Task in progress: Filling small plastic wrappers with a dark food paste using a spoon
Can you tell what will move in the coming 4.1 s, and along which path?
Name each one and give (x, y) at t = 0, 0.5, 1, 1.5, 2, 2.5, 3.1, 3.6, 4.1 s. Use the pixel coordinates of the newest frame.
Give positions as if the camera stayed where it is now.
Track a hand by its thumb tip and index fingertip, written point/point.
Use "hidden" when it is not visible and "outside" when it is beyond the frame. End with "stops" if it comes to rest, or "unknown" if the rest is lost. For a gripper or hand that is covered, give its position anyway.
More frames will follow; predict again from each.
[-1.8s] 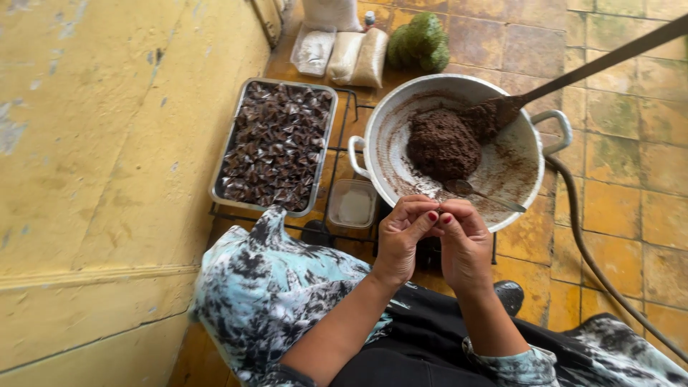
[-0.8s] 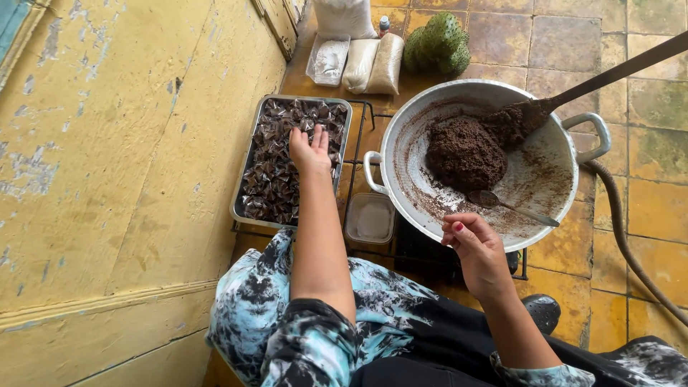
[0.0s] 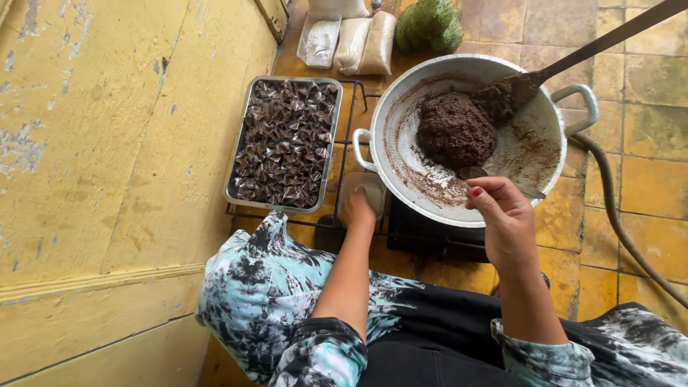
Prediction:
metal spoon: (489, 178) (489, 178) (489, 178) (489, 178) (499, 185) (465, 179) (464, 159) (452, 164) (447, 164)
small clear plastic wrapper: hidden hidden hidden (337, 160) (299, 225) (270, 242) (270, 237) (272, 237) (281, 234)
left hand: (370, 211)/(363, 195) (360, 199)/(359, 190) (365, 190)/(362, 195) (330, 162)/(333, 149) (282, 218)/(288, 203) (261, 240)/(265, 228) (260, 238)/(263, 224) (263, 238)/(268, 225) (272, 235)/(280, 224)
right hand: (477, 188)/(475, 179) (502, 187)/(500, 179) (525, 187)/(524, 177) (556, 193)/(565, 186) (519, 193)/(515, 193) (481, 185)/(483, 188) (471, 171)/(470, 168) (453, 179)/(451, 170) (448, 181)/(448, 174)

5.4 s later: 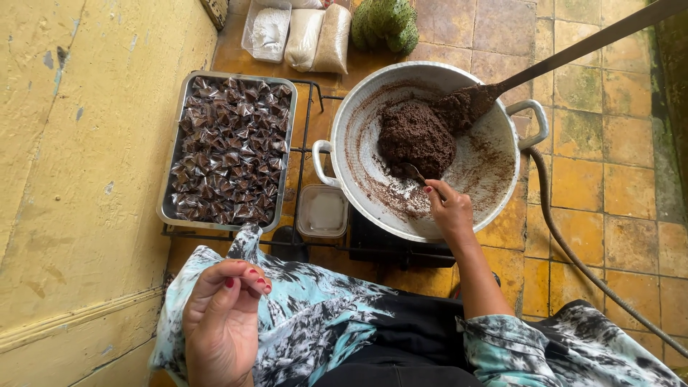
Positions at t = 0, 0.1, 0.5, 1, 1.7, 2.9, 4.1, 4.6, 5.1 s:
metal spoon: (421, 180) (421, 180) (413, 180) (423, 184) (418, 196) (417, 204) stops
small clear plastic wrapper: (246, 283) (247, 284) (246, 287) (246, 288) (245, 288) (270, 270) (381, 199) stops
left hand: (235, 285)/(244, 271) (235, 286)/(244, 273) (236, 287)/(245, 274) (236, 288)/(245, 274) (234, 288)/(243, 277) (262, 285)/(254, 259) (386, 208)/(371, 174) (378, 212)/(364, 181) (372, 208)/(359, 180)
right hand: (428, 192)/(426, 185) (428, 192)/(426, 183) (420, 196)/(415, 186) (431, 196)/(427, 188) (428, 205)/(423, 201) (431, 207)/(425, 205) (430, 215)/(425, 208) stops

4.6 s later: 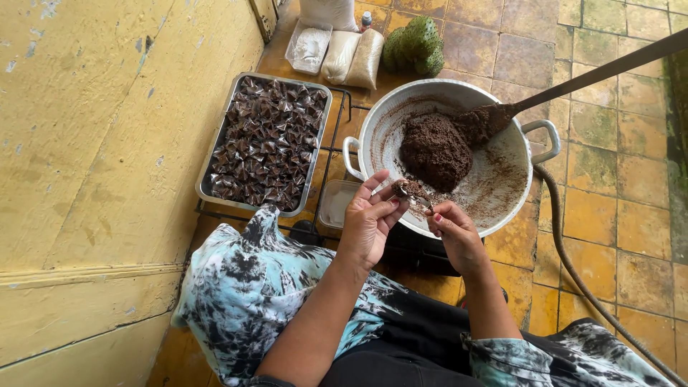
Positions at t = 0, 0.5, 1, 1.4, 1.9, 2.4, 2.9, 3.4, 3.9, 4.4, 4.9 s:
metal spoon: (423, 201) (427, 203) (462, 202) (495, 223) stops
small clear plastic wrapper: (394, 195) (396, 191) (398, 194) (412, 205) (419, 217) (421, 218) (426, 209) (435, 211) (443, 190) (448, 192) (433, 219)
left hand: (396, 203)/(386, 175) (391, 200)/(380, 174) (387, 200)/(377, 174) (397, 205)/(395, 190) (404, 211)/(406, 206) (408, 212)/(408, 210) (412, 215)/(416, 200) (429, 219)/(432, 201) (427, 179)/(428, 163) (436, 188)/(437, 170) (423, 222)/(431, 203)
right hand: (437, 216)/(432, 211) (440, 215)/(434, 212) (472, 215)/(475, 211) (445, 211)/(437, 203) (431, 223)/(430, 208) (436, 221)/(425, 208) (445, 216)/(434, 201) (449, 218)/(447, 206) (451, 197)/(458, 191) (464, 199)/(466, 197) (450, 220)/(453, 192)

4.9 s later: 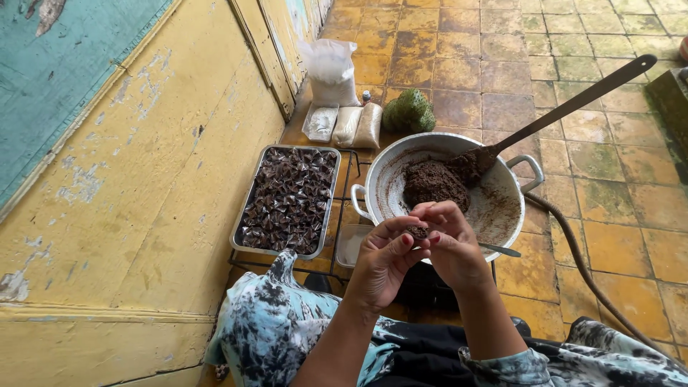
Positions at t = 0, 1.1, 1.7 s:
left hand: (408, 235)/(415, 220) (414, 244)/(422, 232) (420, 246)/(423, 231)
right hand: (432, 232)/(432, 209) (445, 236)/(402, 215) (432, 229)/(405, 210)

